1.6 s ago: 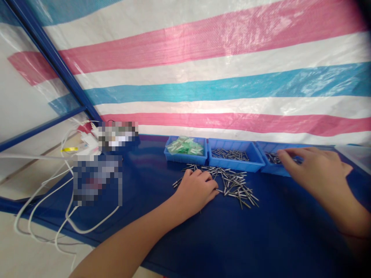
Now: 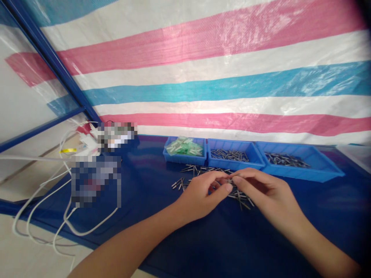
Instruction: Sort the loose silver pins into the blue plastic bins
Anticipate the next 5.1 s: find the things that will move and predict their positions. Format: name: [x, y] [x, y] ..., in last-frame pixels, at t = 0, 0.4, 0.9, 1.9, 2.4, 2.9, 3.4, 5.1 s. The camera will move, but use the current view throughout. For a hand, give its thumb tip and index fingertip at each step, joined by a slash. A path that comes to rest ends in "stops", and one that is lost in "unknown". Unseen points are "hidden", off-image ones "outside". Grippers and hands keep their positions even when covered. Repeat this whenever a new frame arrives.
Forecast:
silver pin: [230, 178] [228, 179] [221, 179] hidden hidden hidden hidden hidden
silver pin: hidden hidden hidden hidden [222, 175] [231, 178] [231, 180] hidden
left hand: [230, 186]/[232, 183] [232, 188]/[231, 188] [225, 182]/[220, 180] [220, 186]/[219, 186] [224, 178]/[220, 176] [228, 183]/[230, 180] [232, 187]/[235, 186] [213, 187]/[211, 185]
right hand: [234, 181]/[232, 181] [231, 184]/[230, 181] [232, 183]/[225, 179] [274, 159]/[271, 158] [227, 185]/[223, 184] [235, 180]/[235, 180] [233, 182]/[230, 181] unknown

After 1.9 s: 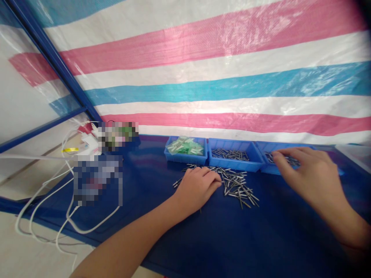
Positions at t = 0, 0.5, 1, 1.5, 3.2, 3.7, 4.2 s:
silver pin: hidden [224, 173] [233, 176] [232, 177] hidden hidden hidden
left hand: [221, 184]/[221, 184] [226, 175]/[221, 174] [230, 181]/[231, 178] [233, 184]/[236, 184] [214, 185]/[213, 183] [225, 181]/[228, 181] [232, 184]/[231, 183]
right hand: [274, 157]/[272, 157] [228, 183]/[225, 182] [236, 177]/[236, 178] [235, 180]/[232, 178] unknown

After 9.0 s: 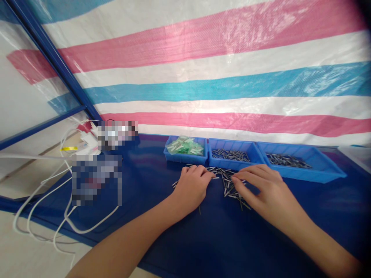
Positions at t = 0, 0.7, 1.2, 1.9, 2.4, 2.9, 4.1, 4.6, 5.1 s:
left hand: [211, 180]/[215, 178] [225, 182]/[224, 180] [231, 187]/[233, 186] [227, 183]/[223, 174] [218, 190]/[219, 188] [216, 187]/[218, 182] [219, 179]/[223, 173] [231, 189]/[234, 191] [230, 187]/[225, 185]
right hand: [233, 181]/[232, 181] [227, 189]/[226, 194] [233, 181]/[231, 180] [233, 181]/[227, 180] unknown

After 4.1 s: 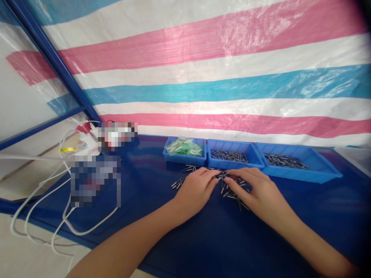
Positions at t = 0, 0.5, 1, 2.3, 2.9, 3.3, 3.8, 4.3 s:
left hand: [218, 180]/[222, 173] [230, 189]/[232, 192] [228, 187]/[223, 185] [209, 181]/[211, 178] [207, 182]/[209, 180] [214, 179]/[218, 175] [222, 176]/[221, 174] [230, 185]/[232, 186]
right hand: [229, 181]/[226, 176] [230, 182]/[227, 181] [233, 183]/[228, 181] [289, 158]/[295, 161] [236, 178]/[235, 179] [225, 187]/[223, 183] [228, 180]/[225, 180] [232, 180]/[230, 180]

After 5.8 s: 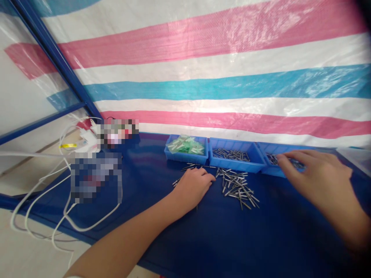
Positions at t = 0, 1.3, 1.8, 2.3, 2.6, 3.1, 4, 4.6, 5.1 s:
silver pin: hidden [222, 179] [298, 150] hidden hidden hidden hidden hidden hidden
silver pin: hidden hidden hidden hidden hidden hidden [230, 177] [225, 179] [293, 150]
left hand: [213, 183]/[215, 183] [230, 182]/[227, 181] [216, 185]/[212, 176] [204, 182]/[205, 179] [206, 180]/[209, 177] [209, 178]/[209, 180] [231, 182]/[233, 180] [231, 184]/[226, 181] [225, 191]/[223, 182]
right hand: [278, 159]/[278, 158] [234, 182]/[229, 179] [306, 155]/[306, 158] unknown

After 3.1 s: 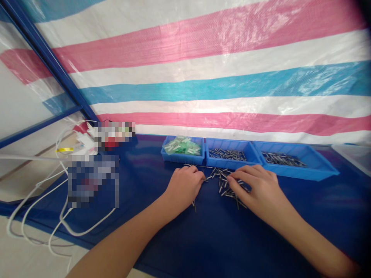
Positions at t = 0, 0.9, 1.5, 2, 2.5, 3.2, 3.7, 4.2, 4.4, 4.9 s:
silver pin: hidden [224, 178] [218, 180] [285, 148] hidden hidden hidden hidden hidden hidden
left hand: [204, 179]/[204, 181] [224, 183]/[226, 180] [224, 184]/[220, 181] [219, 191]/[217, 183] [208, 185]/[208, 177] [224, 183]/[223, 183] [219, 176]/[216, 173] [220, 175]/[217, 174] [220, 175]/[220, 173] [226, 181]/[227, 182]
right hand: [229, 180]/[228, 181] [228, 180]/[224, 178] [227, 181]/[222, 179] [292, 157]/[294, 159] [291, 155]/[297, 157] [226, 180]/[223, 178] [225, 179]/[222, 179] [223, 181]/[220, 189] [223, 181]/[220, 181] [234, 178]/[234, 178]

